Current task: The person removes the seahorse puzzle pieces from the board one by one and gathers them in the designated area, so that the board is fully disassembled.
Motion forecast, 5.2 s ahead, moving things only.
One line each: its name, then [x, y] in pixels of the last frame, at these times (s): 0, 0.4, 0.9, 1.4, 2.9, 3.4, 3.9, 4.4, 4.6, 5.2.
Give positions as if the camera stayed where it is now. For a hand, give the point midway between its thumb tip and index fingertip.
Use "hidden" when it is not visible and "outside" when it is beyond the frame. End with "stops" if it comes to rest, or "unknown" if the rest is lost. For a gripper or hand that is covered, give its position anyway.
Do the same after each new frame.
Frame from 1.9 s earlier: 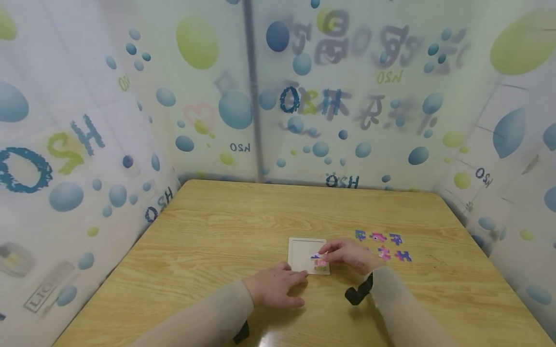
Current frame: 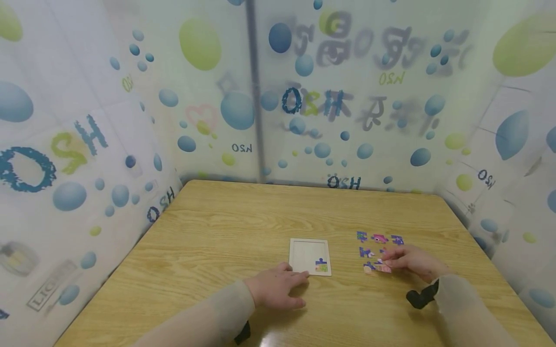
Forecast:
pink and purple puzzle piece: [382, 266] [391, 271] stops
left hand: [304, 292] [304, 291] [305, 292] [305, 293] [305, 292] [307, 291] [313, 285] [316, 286] [317, 287] unknown
right hand: [379, 263] [386, 268] [388, 270] [381, 262] [316, 261] stops

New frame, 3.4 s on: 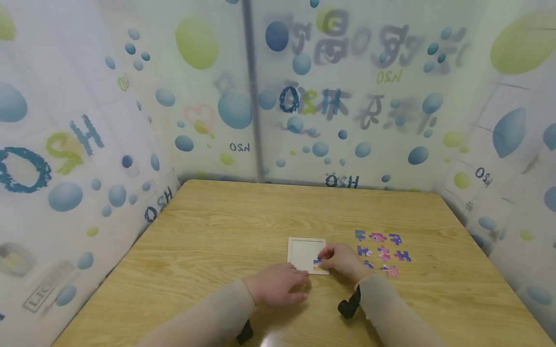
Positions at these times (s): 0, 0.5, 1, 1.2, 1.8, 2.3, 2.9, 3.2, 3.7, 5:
blue and yellow puzzle piece: [319, 263] [319, 263] [319, 263] [318, 263] [318, 263] [318, 263] [318, 263] [318, 262] [318, 263] [360, 257]
right hand: [314, 262] [314, 262] [314, 262] [314, 262] [315, 263] [315, 262] [315, 261] [315, 260] [315, 259] [355, 252]

